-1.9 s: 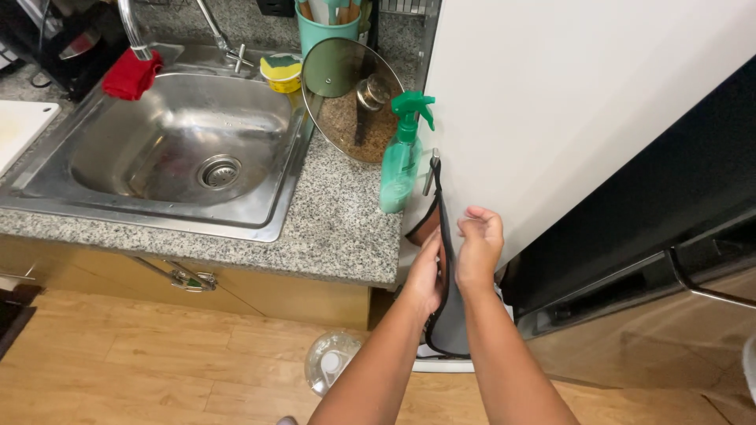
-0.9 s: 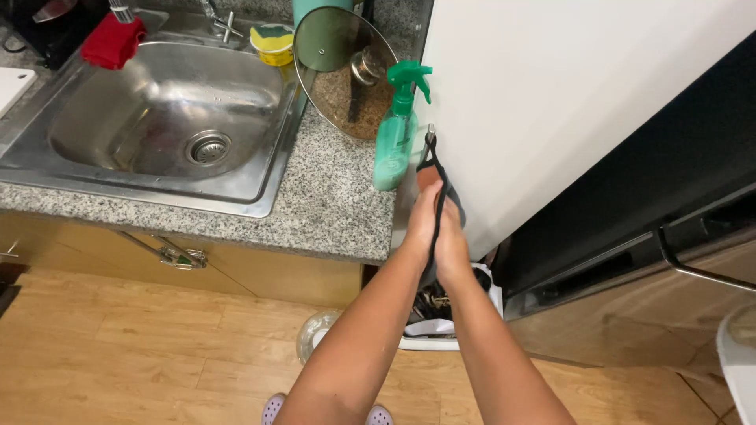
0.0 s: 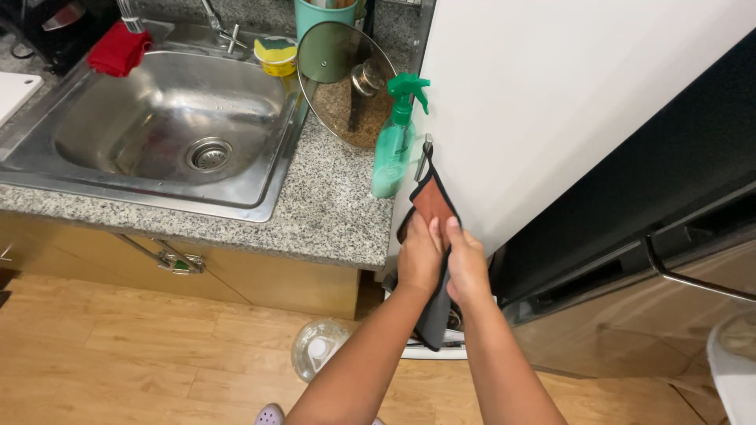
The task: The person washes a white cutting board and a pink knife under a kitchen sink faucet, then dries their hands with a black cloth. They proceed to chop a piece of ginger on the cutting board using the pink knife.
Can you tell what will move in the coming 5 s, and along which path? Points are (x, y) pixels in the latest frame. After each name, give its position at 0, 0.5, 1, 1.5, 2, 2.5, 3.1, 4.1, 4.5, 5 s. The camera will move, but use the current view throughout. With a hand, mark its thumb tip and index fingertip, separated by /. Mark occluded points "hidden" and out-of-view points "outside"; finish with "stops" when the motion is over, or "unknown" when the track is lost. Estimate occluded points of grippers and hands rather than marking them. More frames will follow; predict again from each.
gray and orange hand towel with black trim: (437, 242) (428, 234) (437, 253) (454, 262) (417, 257) (414, 250) (409, 223) (409, 223) (409, 223) hidden
left hand: (437, 220)/(424, 220) (441, 250)/(440, 230) (426, 222)/(438, 220) (438, 225)/(455, 221) (414, 208)/(432, 200) (404, 203)/(415, 221) (389, 221)/(383, 192) (164, 213)/(139, 173) (32, 215)/(1, 173) outside
right hand: (452, 223)/(436, 223) (417, 241)/(423, 215) (444, 196)/(416, 202) (444, 187)/(445, 172) (464, 214)/(436, 186) (433, 228)/(417, 212) (405, 233)/(414, 195) (175, 231)/(181, 186) (44, 234)/(57, 188) outside

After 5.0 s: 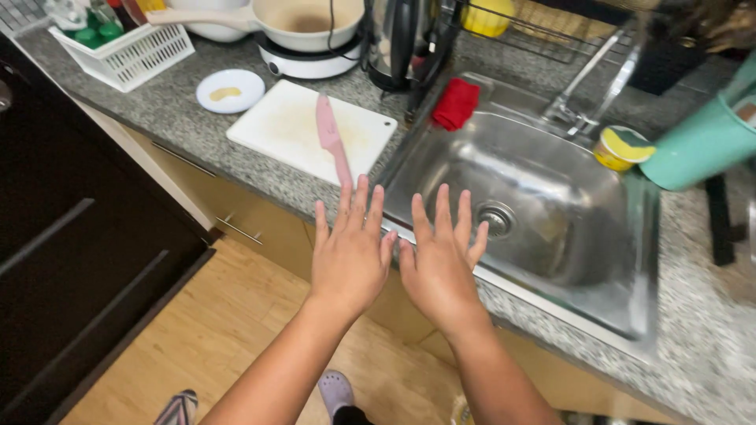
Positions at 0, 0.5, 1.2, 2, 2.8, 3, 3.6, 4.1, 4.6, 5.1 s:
pink kitchen knife: (333, 142) (333, 142) (333, 142) (333, 142) (298, 133) (281, 133) (266, 132) (309, 136) (315, 132) (320, 133)
peeled piece of ginger: (224, 92) (224, 92) (224, 92) (224, 92) (224, 92) (224, 92) (266, 107) (304, 119) (317, 127) (315, 125)
left hand: (392, 235)/(376, 188) (298, 164)/(293, 113) (245, 137)/(251, 92) (302, 138)/(303, 111) (278, 127)/(284, 100) (265, 113)/(271, 97) (244, 109)/(248, 95) (312, 135)/(314, 124) (326, 139)/(328, 130) (324, 136)/(324, 129)
right hand: (402, 245)/(416, 200) (310, 167)/(318, 126) (272, 149)/(289, 113) (320, 155)/(335, 128) (286, 147)/(307, 134) (268, 141)/(290, 136) (252, 140)/(273, 131) (296, 150)/(317, 133) (309, 154)/(320, 127) (311, 157)/(323, 132)

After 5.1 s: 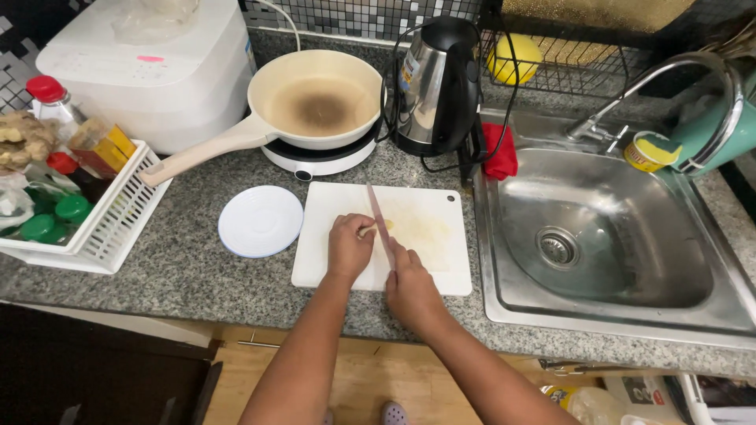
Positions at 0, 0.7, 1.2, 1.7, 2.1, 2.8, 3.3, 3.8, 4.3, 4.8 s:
pink kitchen knife: (386, 240) (372, 232) (366, 220) (372, 247) (369, 250) (368, 253) (368, 248) (370, 260) (374, 255) (365, 252)
peeled piece of ginger: (371, 229) (370, 228) (363, 230) (354, 227) (358, 226) stops
left hand: (372, 231)/(371, 224) (371, 233)/(370, 229) (370, 234)/(369, 230) (358, 230)/(355, 220) (355, 231)/(357, 219) stops
right hand: (393, 275)/(393, 239) (381, 263)/(380, 228) (372, 244)/(376, 219) (383, 276)/(381, 241) (380, 274)/(377, 244) (379, 285)/(379, 250) (377, 273)/(376, 242) (379, 286)/(379, 254) (381, 278)/(381, 242) (375, 282)/(376, 246)

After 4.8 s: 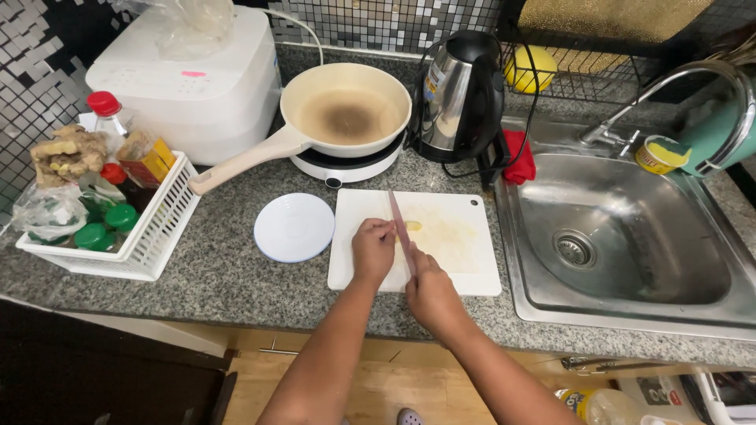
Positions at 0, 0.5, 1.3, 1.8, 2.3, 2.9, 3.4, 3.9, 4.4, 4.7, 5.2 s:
pink kitchen knife: (406, 249) (401, 237) (412, 259) (413, 250) (411, 252) (403, 241) (396, 227) (399, 235) (403, 238) (402, 239) (405, 249)
right hand: (416, 278)/(414, 243) (410, 275)/(409, 236) (423, 284)/(419, 248) (421, 279)/(419, 243) (418, 279)/(416, 243) (409, 270)/(410, 233) (399, 260)/(403, 226) (406, 265)/(405, 228) (406, 262)/(407, 228) (404, 263)/(405, 228) (412, 288)/(414, 244)

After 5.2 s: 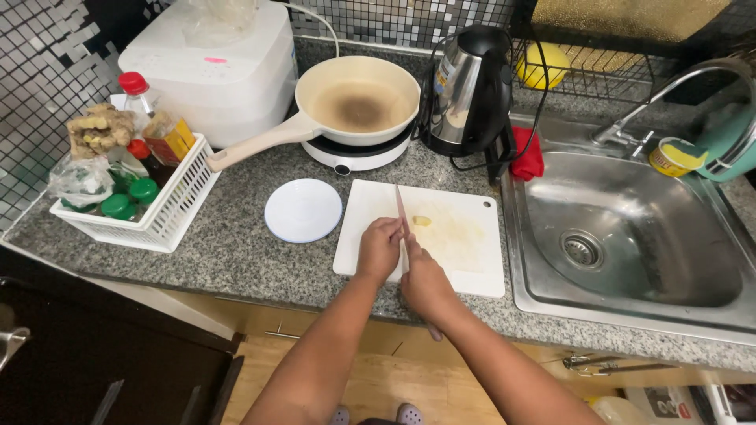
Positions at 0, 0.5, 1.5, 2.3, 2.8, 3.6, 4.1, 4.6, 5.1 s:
pink kitchen knife: (406, 238) (407, 228) (419, 232) (406, 232) (419, 246) (427, 245) (414, 243) (410, 236) (407, 238)
peeled piece of ginger: (400, 233) (401, 227) (401, 223) (414, 219) (399, 221) stops
right hand: (411, 276)/(415, 234) (409, 256)/(411, 222) (421, 250)/(424, 221) (416, 257)/(419, 245) (422, 255)/(430, 253) (427, 256)/(433, 251) (417, 263)/(419, 234) (416, 252)/(414, 226) (415, 258)/(415, 230)

